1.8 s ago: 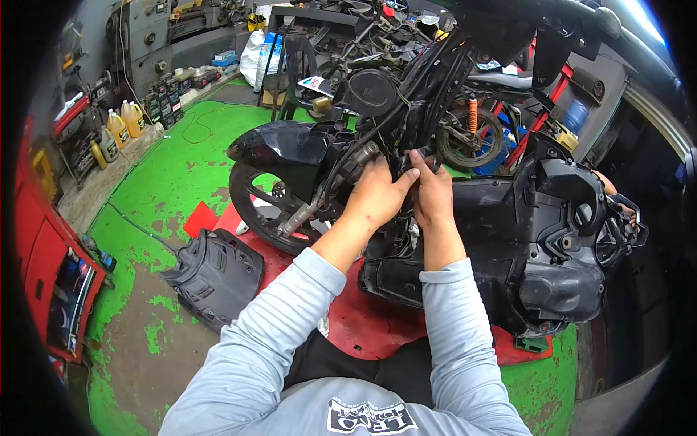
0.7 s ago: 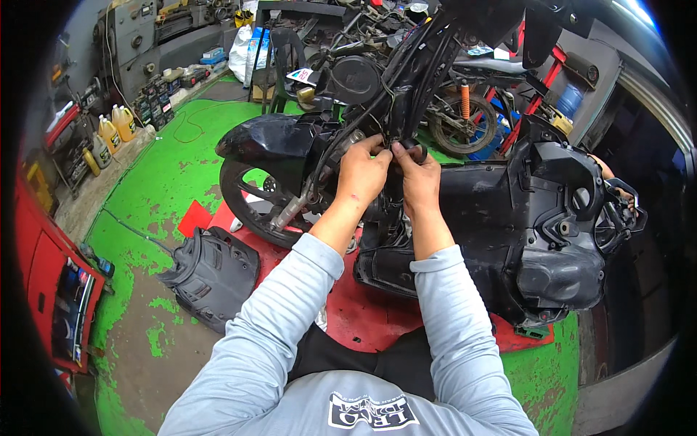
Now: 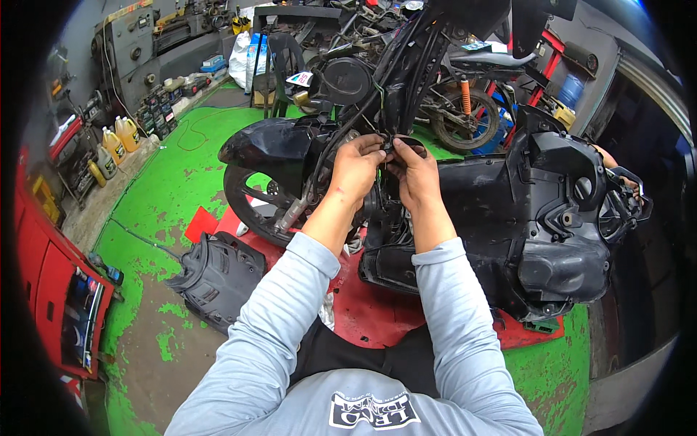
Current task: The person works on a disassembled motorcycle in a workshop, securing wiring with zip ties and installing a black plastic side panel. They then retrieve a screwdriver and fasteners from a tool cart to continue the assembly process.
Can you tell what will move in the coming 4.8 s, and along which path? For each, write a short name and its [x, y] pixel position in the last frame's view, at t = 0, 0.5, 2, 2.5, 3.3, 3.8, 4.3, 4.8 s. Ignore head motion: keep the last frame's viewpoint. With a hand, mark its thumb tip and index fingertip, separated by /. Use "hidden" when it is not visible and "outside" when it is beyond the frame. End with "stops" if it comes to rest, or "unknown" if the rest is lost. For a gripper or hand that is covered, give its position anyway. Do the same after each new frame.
left hand: [384, 152]/[382, 138] [383, 149]/[385, 139] [390, 126]/[389, 137] [381, 128]/[379, 139] [388, 144]/[385, 133] [386, 144]/[382, 131] [381, 146]/[382, 133] [379, 145]/[372, 128]
right hand: [398, 141]/[397, 139] [395, 139]/[396, 136] [398, 142]/[397, 136] [405, 144]/[400, 139] [401, 145]/[399, 147] [396, 145]/[391, 146] [386, 140]/[380, 145] [391, 145]/[399, 149]

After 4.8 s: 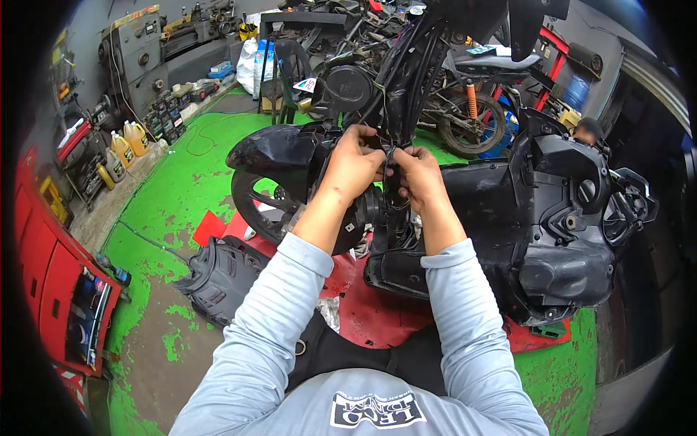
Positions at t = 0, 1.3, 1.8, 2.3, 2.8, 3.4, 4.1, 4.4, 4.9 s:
black wiring bundle: [389, 156] [375, 153] [388, 146] [389, 152] [394, 151] [393, 155] [392, 151] [389, 149] [382, 140]
left hand: [382, 152]/[375, 134] [367, 141]/[350, 135] [387, 145]/[368, 118] [381, 152]/[377, 157] [393, 147]/[391, 146] [388, 153]/[377, 144] [388, 141]/[382, 152] [379, 138]/[376, 145] [388, 119]/[383, 126]
right hand: [394, 151]/[402, 155] [378, 147]/[382, 156] [389, 147]/[390, 143] [403, 142]/[396, 143] [399, 145]/[396, 146] [396, 150]/[396, 159] [397, 145]/[394, 152] [394, 146]/[389, 154] [380, 147]/[392, 143]

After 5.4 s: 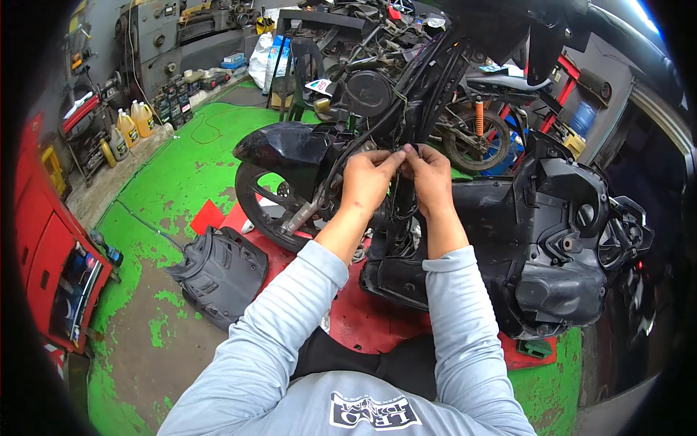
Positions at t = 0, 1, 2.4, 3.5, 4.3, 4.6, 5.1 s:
left hand: [399, 156]/[393, 158] [397, 153]/[395, 147] [392, 133]/[370, 121] [409, 155]/[405, 149] [395, 152]/[394, 140] [393, 145]/[397, 163] [397, 140]/[395, 150]

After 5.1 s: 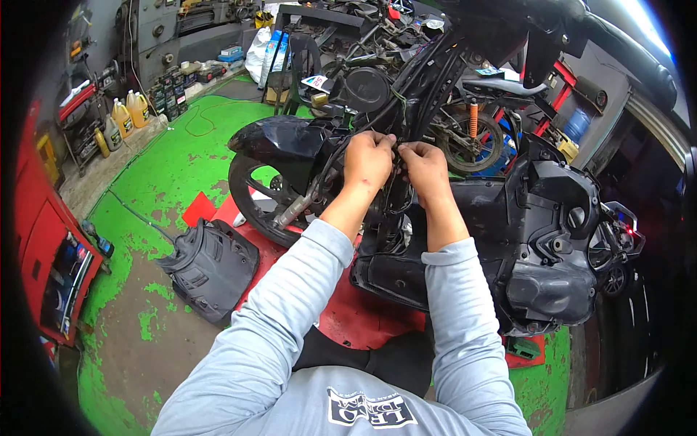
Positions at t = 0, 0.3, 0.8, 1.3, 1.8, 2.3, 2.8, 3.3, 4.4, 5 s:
roll of black electrical tape: hidden hidden hidden hidden hidden hidden hidden [278, 336] [296, 332] [313, 333]
black wiring bundle: [396, 149] [392, 148] [398, 144] [399, 149] [400, 147] [398, 147] [388, 153] [395, 158] hidden [394, 190]
left hand: [392, 137]/[389, 146] [390, 135]/[390, 144] [396, 133]/[391, 142] [394, 146]/[387, 145] [399, 147]/[404, 145] [395, 149]/[396, 139] [379, 153]/[376, 146] [280, 259]/[283, 253] [295, 328]/[296, 323] [317, 342]/[319, 325]
right hand: [401, 147]/[398, 152] [397, 147]/[400, 145] [399, 142]/[404, 145] [404, 138]/[398, 139] [407, 140]/[402, 141] [401, 144]/[400, 141] [398, 138]/[388, 142] [402, 138]/[387, 146] [310, 339]/[308, 325] [328, 332]/[330, 328]

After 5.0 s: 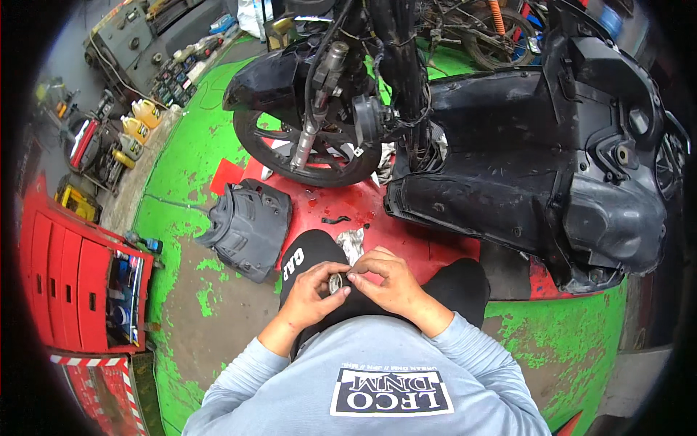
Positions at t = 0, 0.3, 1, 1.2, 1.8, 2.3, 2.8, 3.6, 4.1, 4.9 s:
roll of black electrical tape: [335, 283] [334, 285] [329, 281] [324, 281] hidden hidden hidden [314, 301] stops
black wiring bundle: [392, 105] [392, 105] [392, 105] [392, 105] [392, 105] [392, 105] [392, 105] [392, 92] [383, 77] [379, 74]
left hand: [346, 292]/[347, 271] [342, 291]/[346, 277] [345, 283]/[341, 277] [344, 285]/[340, 282] [343, 286]/[344, 276] [355, 331]/[338, 318] [328, 310]/[328, 282] [347, 86]/[368, 84] [360, 87]/[381, 78] [370, 77]/[376, 79]
right hand: [353, 280]/[355, 274] [363, 287]/[364, 283] [383, 284]/[384, 280] [387, 279]/[386, 275] [348, 290]/[342, 252] [371, 330]/[366, 327] [419, 278]/[413, 269] [415, 97]/[408, 78] [400, 84]/[398, 79] [391, 73]/[392, 71]

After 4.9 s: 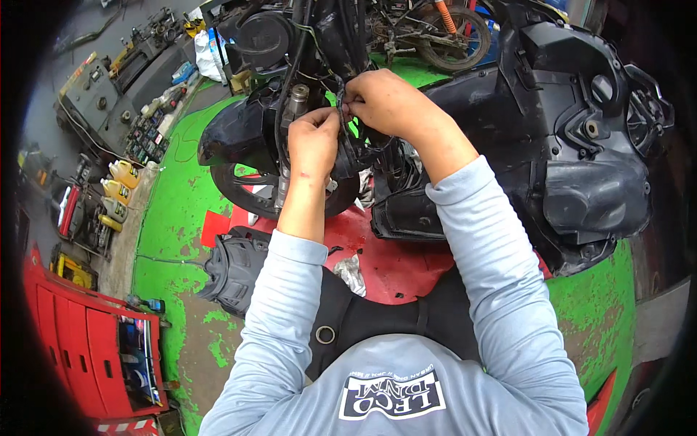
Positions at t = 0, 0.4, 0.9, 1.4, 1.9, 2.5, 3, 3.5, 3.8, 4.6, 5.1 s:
black wiring bundle: [342, 109] [334, 109] [330, 112] [330, 110] [331, 112] [325, 110] [327, 111] [331, 112] [329, 106] stops
left hand: [334, 112]/[340, 112] [333, 109]/[339, 116] [336, 111]/[334, 109] [342, 111]/[340, 113] [339, 112]/[335, 110] [329, 109]/[328, 110] [320, 111]/[321, 112] [324, 107]/[329, 103] [327, 108]/[329, 102] [338, 107]/[333, 102] [325, 103]/[324, 97]
right hand: [353, 105]/[353, 102] [354, 103]/[351, 99] [351, 105]/[350, 100] [350, 107]/[349, 98] [349, 114]/[350, 114] [339, 106]/[336, 112] [337, 110]/[338, 114] [341, 117]/[344, 109] [343, 100]/[338, 105] [350, 105]/[345, 104] [344, 104]/[338, 108]

